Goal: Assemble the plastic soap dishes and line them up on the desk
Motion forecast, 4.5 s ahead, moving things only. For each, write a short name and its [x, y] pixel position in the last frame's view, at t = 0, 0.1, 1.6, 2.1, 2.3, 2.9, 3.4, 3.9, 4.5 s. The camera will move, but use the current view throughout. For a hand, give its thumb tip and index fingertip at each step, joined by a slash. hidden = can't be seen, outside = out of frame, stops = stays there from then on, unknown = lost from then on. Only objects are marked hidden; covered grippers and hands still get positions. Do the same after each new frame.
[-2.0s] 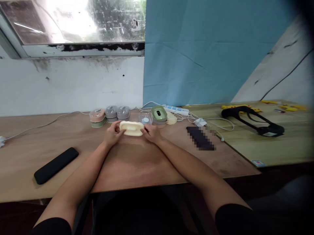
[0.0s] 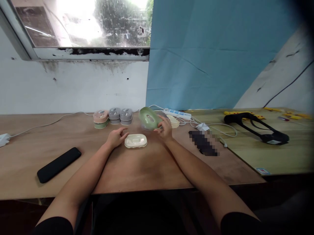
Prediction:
green soap dish tray: [150, 118] [139, 128] [135, 137] [136, 137] stops
clear plastic lid: [148, 121] [148, 121] [148, 121] [148, 121] [148, 121] [148, 122] [141, 121] [136, 129] [137, 134]
left hand: [128, 134]/[127, 129] [128, 135]/[125, 123] [127, 129]/[125, 138] [129, 132]/[127, 137] [129, 133]/[128, 137] [129, 133]/[128, 138] [128, 131]/[127, 127] [130, 133]/[127, 123] [130, 134]/[128, 127]
right hand: [154, 129]/[158, 128] [147, 138]/[150, 135] [142, 134]/[149, 140] [142, 133]/[148, 140] [142, 134]/[148, 140] [150, 127]/[148, 127] [143, 131]/[147, 127] [147, 130]/[146, 130] [145, 128]/[147, 137]

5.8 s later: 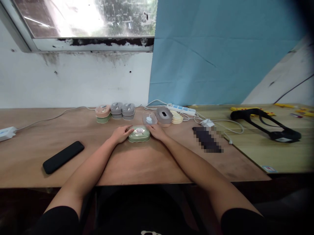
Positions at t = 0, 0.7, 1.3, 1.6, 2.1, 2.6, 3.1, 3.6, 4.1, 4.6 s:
green soap dish tray: [139, 135] [125, 130] [127, 128] [121, 124] [115, 121] stops
clear plastic lid: [139, 132] [125, 127] [127, 125] [121, 121] [119, 121] [116, 120] [113, 119] stops
cream soap dish base: [177, 116] [177, 116] [177, 116] [177, 116] [176, 115] [191, 102] [134, 123] [137, 132] [138, 139] [137, 138]
left hand: [133, 129]/[133, 126] [113, 120]/[115, 124] [131, 128]/[128, 125] [127, 127]/[122, 119] [120, 125]/[118, 118] [123, 125]/[119, 116] [131, 127]/[125, 114] [129, 130]/[130, 127] [132, 133]/[131, 133] [131, 132]/[131, 131]
right hand: [146, 125]/[150, 133] [143, 130]/[148, 135] [151, 122]/[151, 126] [186, 113]/[184, 113] [175, 120]/[175, 117] [187, 113]/[189, 110] [145, 130]/[144, 125] [147, 130]/[144, 128] [146, 129]/[148, 133] [163, 118]/[163, 117]

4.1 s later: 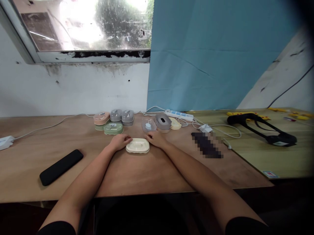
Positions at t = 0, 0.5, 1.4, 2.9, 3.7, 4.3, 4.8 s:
gray soap dish tray: [163, 121] [163, 120] [137, 131] [137, 141] stops
clear plastic lid: [149, 125] [149, 125] [149, 125] [149, 125] [148, 126] [141, 126] [137, 133]
left hand: [131, 139]/[131, 140] [130, 139]/[131, 138] [130, 136]/[130, 129] [131, 136]/[128, 142] [132, 135]/[130, 140] [130, 133]/[127, 125] [133, 136]/[128, 124]
right hand: [146, 136]/[148, 139] [162, 125]/[162, 123] [147, 134]/[146, 130] [143, 136]/[150, 142] [151, 129]/[149, 129] [148, 132]/[150, 129] [147, 130]/[146, 124]

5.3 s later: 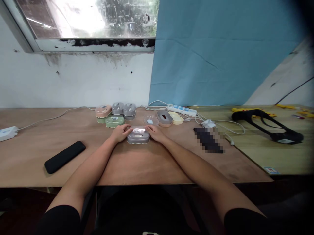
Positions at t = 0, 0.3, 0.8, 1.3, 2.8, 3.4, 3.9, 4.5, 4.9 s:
gray soap dish tray: [138, 136] [138, 136] [139, 136] [139, 136] [137, 134] [139, 127] [140, 125] [132, 118] [113, 117]
clear plastic lid: [138, 132] [138, 132] [139, 132] [139, 133] [137, 130] [139, 124] [140, 121] [132, 114] [113, 113]
left hand: [133, 129]/[131, 127] [132, 129]/[131, 129] [132, 128]/[132, 131] [133, 129]/[132, 132] [129, 124]/[127, 132] [133, 123]/[132, 119] [137, 129]/[136, 122] [132, 123]/[131, 124] [115, 117]/[114, 120]
right hand: [145, 127]/[143, 129] [144, 128]/[143, 130] [144, 127]/[146, 132] [145, 126]/[150, 132] [142, 143]/[139, 125] [142, 137]/[144, 119] [142, 135]/[146, 117] [143, 132]/[149, 113] [147, 129]/[148, 115]

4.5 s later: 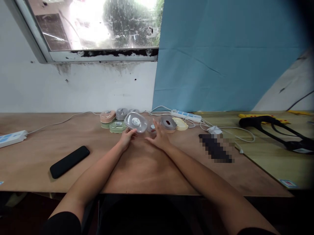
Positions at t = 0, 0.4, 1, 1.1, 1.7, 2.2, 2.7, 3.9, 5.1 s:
gray soap dish tray: [136, 123] [118, 123] stops
clear plastic lid: [136, 120] [118, 119] stops
cream soap dish base: [181, 123] [181, 123] [181, 123] [181, 123] [180, 122] [180, 122] [189, 111] [143, 140] [143, 142]
left hand: [136, 129]/[135, 129] [119, 122]/[118, 126] [119, 121]/[119, 129] [119, 121]/[119, 129] [117, 121]/[121, 131] [128, 128]/[126, 136] [130, 130]/[128, 137] [138, 138]/[138, 134] [137, 139]/[136, 135]
right hand: [147, 138]/[153, 119] [151, 135]/[152, 121] [182, 121]/[181, 118] [188, 122]/[187, 121] [180, 126]/[183, 125] [179, 126]/[184, 125] [190, 119]/[191, 120] [157, 129]/[156, 128] [164, 126]/[168, 127]

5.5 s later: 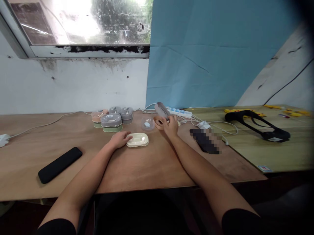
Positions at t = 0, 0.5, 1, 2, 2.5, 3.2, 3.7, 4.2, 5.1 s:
gray soap dish tray: [163, 111] [136, 130] [137, 135] [138, 138] stops
clear plastic lid: [147, 123] [147, 123] [147, 123] [147, 123] [147, 124] [137, 126] [137, 132] [138, 137] [138, 136]
left hand: [132, 137]/[131, 133] [129, 133]/[127, 121] [130, 131]/[128, 124] [131, 133]/[130, 137] [131, 133]/[130, 136] [129, 130]/[126, 121] [128, 130]/[129, 126] [132, 134]/[130, 133] [132, 134]/[131, 133]
right hand: [163, 118]/[165, 120] [145, 132]/[145, 128] [145, 130]/[145, 127] [143, 132]/[145, 135] [148, 129]/[148, 125] [147, 127]/[148, 130] [144, 130]/[151, 137] [145, 133]/[151, 139] [145, 134]/[152, 138]

